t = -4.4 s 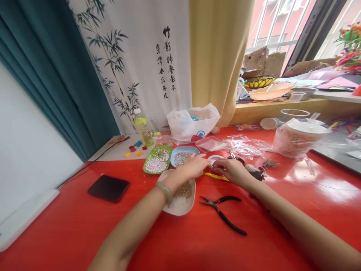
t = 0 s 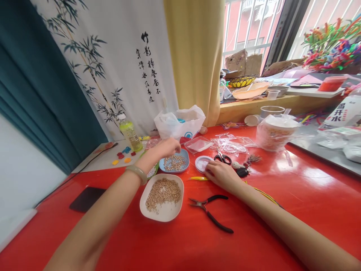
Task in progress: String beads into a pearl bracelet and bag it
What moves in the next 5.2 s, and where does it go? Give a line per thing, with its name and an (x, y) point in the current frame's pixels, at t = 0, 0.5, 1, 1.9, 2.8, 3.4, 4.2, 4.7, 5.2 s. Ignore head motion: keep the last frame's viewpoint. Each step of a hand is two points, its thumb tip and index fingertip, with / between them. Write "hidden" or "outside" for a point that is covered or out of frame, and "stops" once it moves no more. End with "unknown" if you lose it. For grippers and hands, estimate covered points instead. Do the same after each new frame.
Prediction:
thin clear beading thread: hidden hidden hidden hidden (168, 169) (171, 174) (176, 179) (174, 182) (171, 182)
right hand: (206, 170)/(208, 175) (205, 171)/(207, 175) (207, 171)/(209, 176) (216, 165)/(212, 168) (177, 176)/(166, 165) (178, 179)/(176, 184) (179, 181)/(182, 186) (178, 184)/(179, 188) (174, 190)/(176, 192)

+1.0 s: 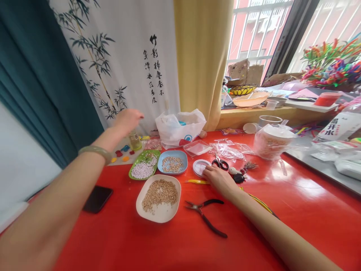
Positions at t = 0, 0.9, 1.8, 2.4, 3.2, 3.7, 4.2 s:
thin clear beading thread: hidden hidden (168, 170) (169, 175) (174, 180) (172, 183) (169, 183)
left hand: (142, 116)/(144, 119) (141, 146)/(150, 144) (166, 172)/(169, 175) (163, 174)/(166, 177) (166, 187)/(169, 190) (167, 182)/(167, 181) (168, 181)/(167, 181)
right hand: (204, 175)/(206, 180) (213, 169)/(210, 172) (176, 178)/(166, 166) (176, 181)/(174, 186) (177, 183)/(180, 187) (176, 185)/(177, 189) (172, 191)/(173, 193)

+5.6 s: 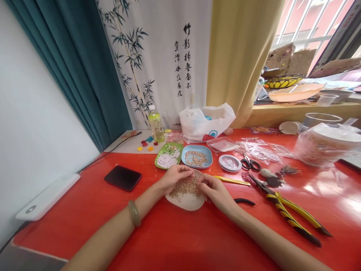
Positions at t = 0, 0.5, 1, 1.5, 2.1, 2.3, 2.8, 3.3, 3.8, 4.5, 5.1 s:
left hand: (194, 173)/(193, 174) (195, 174)/(193, 174) (194, 174)/(192, 174) (193, 174)/(192, 174) (193, 176)/(193, 175) (194, 176)/(193, 174) (186, 165)/(187, 167) (186, 157)/(189, 159) (188, 156)/(189, 162) (186, 166)/(186, 165) (191, 172)/(190, 173)
right hand: (199, 186)/(200, 189) (200, 186)/(200, 188) (199, 187)/(201, 190) (199, 186)/(200, 189) (198, 185)/(199, 189) (196, 181)/(198, 187) (200, 177)/(203, 183) (201, 179)/(202, 184) (200, 180)/(202, 185) (200, 179)/(203, 184) (194, 184)/(196, 188)

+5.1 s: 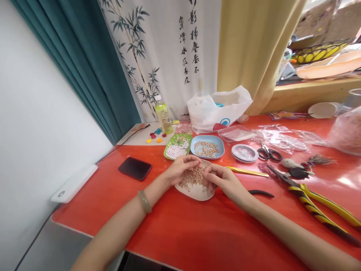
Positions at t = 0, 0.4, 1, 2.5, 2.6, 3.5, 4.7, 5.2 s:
left hand: (201, 163)/(200, 164) (199, 161)/(199, 163) (199, 162)/(199, 163) (184, 133)/(183, 134) (186, 132)/(186, 134) (206, 161)/(204, 156) (199, 154)/(204, 147) (200, 148)/(203, 151)

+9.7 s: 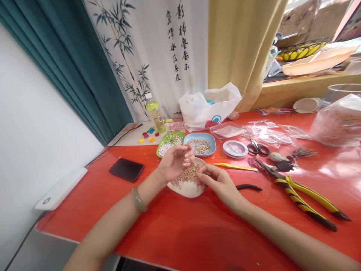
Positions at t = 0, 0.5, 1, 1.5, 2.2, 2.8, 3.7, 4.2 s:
thin clear beading thread: (196, 167) (196, 167) (204, 161) (209, 156) (207, 164) (208, 163) (203, 161) (205, 164)
left hand: (188, 148)/(190, 149) (188, 150)/(191, 149) (201, 158)/(201, 163) (206, 160)/(202, 161) (204, 164)/(203, 165) (205, 166)/(208, 168) stops
right hand: (197, 174)/(200, 179) (198, 172)/(201, 178) (207, 163)/(206, 167) (215, 154)/(213, 159) (209, 159)/(199, 157) (211, 159)/(205, 162) (212, 166)/(200, 160) (212, 166)/(204, 167)

